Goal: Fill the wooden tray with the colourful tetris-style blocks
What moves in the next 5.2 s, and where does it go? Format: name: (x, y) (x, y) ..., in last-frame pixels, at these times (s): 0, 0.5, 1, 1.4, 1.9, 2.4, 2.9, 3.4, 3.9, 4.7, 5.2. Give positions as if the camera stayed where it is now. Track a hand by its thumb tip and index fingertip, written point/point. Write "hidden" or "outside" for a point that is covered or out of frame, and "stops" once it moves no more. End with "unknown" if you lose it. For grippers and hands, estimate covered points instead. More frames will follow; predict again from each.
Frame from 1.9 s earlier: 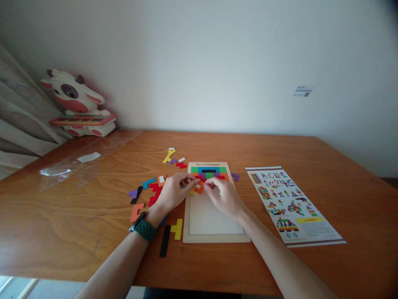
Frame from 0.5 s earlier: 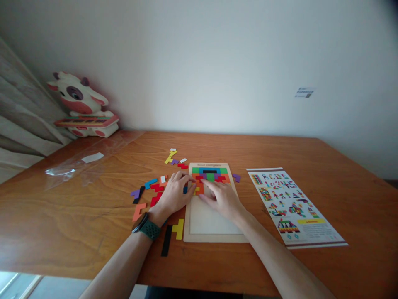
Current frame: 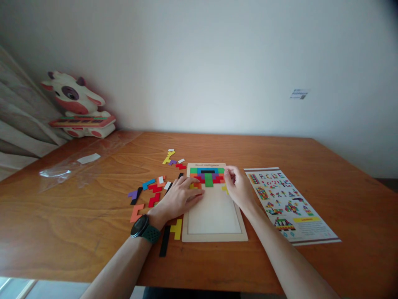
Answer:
purple T-shaped block: (234, 177) (234, 176) (234, 177) (235, 178) (236, 177) (234, 168) (221, 175) (203, 188) (196, 175) (236, 167) (236, 170)
left hand: (200, 196)/(205, 194) (199, 193)/(203, 191) (197, 193)/(201, 182) (196, 194)/(201, 183) (197, 193)/(201, 184) (197, 193)/(202, 184) (201, 191)/(203, 184) (201, 192)/(202, 191) (193, 178)/(193, 179) (165, 181)/(159, 175) (162, 179)/(163, 173)
right hand: (226, 171)/(224, 169) (232, 178)/(233, 174) (233, 180)/(233, 176) (232, 180)/(234, 179) (234, 179)/(234, 177) (232, 169)/(231, 172) (220, 178)/(219, 178) (208, 186)/(206, 186) (217, 176)/(215, 174) (235, 166)/(234, 163) (233, 170)/(234, 166)

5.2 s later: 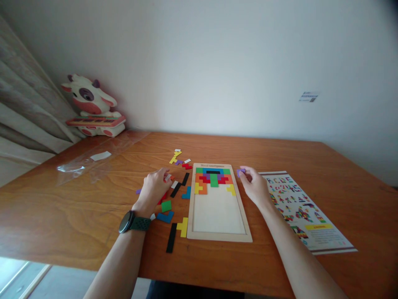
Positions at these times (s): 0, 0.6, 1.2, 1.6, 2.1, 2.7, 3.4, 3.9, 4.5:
orange U-shaped block: hidden (171, 181) (174, 182) (173, 179) (172, 178) (206, 190) (224, 189) stops
left hand: (169, 178)/(169, 172) (166, 175)/(168, 175) (173, 183)/(178, 178) (176, 181)/(176, 176) (179, 183)/(174, 175) (205, 185)/(202, 178) (201, 182)/(201, 183) (202, 186)/(203, 186) (202, 189)/(204, 190)
right hand: (239, 171)/(240, 168) (239, 178)/(237, 173) (238, 177)/(239, 172) (239, 176)/(239, 170) (239, 176)/(239, 171) (209, 198)/(207, 181) (222, 194)/(223, 185) (217, 190)/(223, 183) (227, 189)/(229, 180)

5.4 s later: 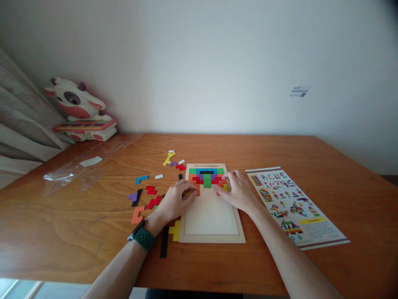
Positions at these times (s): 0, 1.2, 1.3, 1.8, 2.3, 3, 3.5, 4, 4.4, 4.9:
left hand: (195, 191)/(198, 193) (166, 179)/(167, 177) (167, 178)/(168, 178) (181, 185)/(183, 181) (181, 185)/(176, 179) (182, 202)/(183, 187) (176, 192)/(179, 184) (166, 174)/(166, 168) (177, 181)/(174, 184) (157, 189)/(157, 187)

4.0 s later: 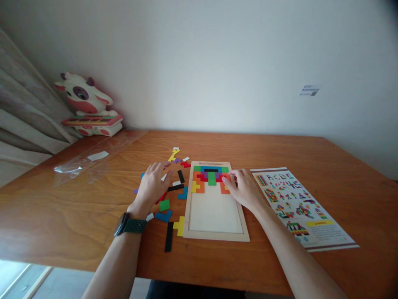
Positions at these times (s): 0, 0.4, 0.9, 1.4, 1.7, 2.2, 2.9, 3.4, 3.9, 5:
red zigzag block: (161, 199) (161, 199) (161, 199) (162, 198) (162, 198) (162, 196) (162, 194) (167, 190) (217, 187) (219, 190)
left hand: (171, 170)/(171, 164) (182, 177)/(179, 181) (162, 184)/(161, 183) unknown

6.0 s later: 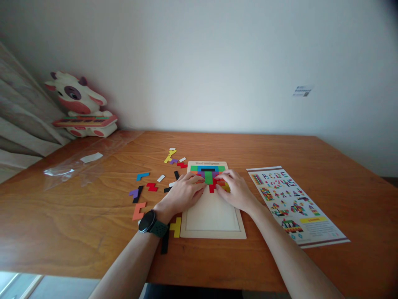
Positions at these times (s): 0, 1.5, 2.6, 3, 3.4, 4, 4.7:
red zigzag block: (182, 165) hidden (181, 175) (180, 178) (180, 175) (177, 175) (177, 176)
left hand: (204, 188)/(208, 188) (184, 175)/(188, 171) (184, 174)/(184, 174) (184, 176)/(185, 174) (181, 175)/(184, 171) stops
right hand: (216, 186)/(215, 180) (221, 180)/(219, 178) (225, 173)/(226, 170) stops

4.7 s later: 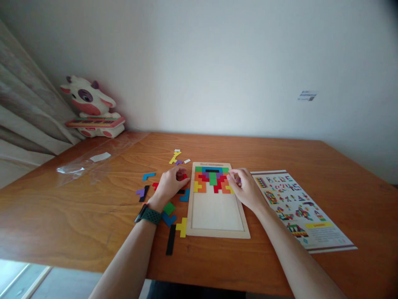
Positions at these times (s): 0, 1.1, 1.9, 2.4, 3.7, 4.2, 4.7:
red zigzag block: (182, 177) (206, 179) (207, 179) (209, 189) (206, 208) (210, 206) (210, 199)
left hand: (187, 179)/(186, 172) (209, 180)/(208, 181) (209, 183)/(206, 177) (207, 183)/(210, 183) (203, 187)/(206, 188) stops
right hand: (228, 176)/(229, 173) (214, 188)/(213, 185) (214, 186)/(212, 184) (211, 195)/(208, 187) (209, 208)/(204, 210) (207, 214)/(209, 205) (208, 205)/(210, 197)

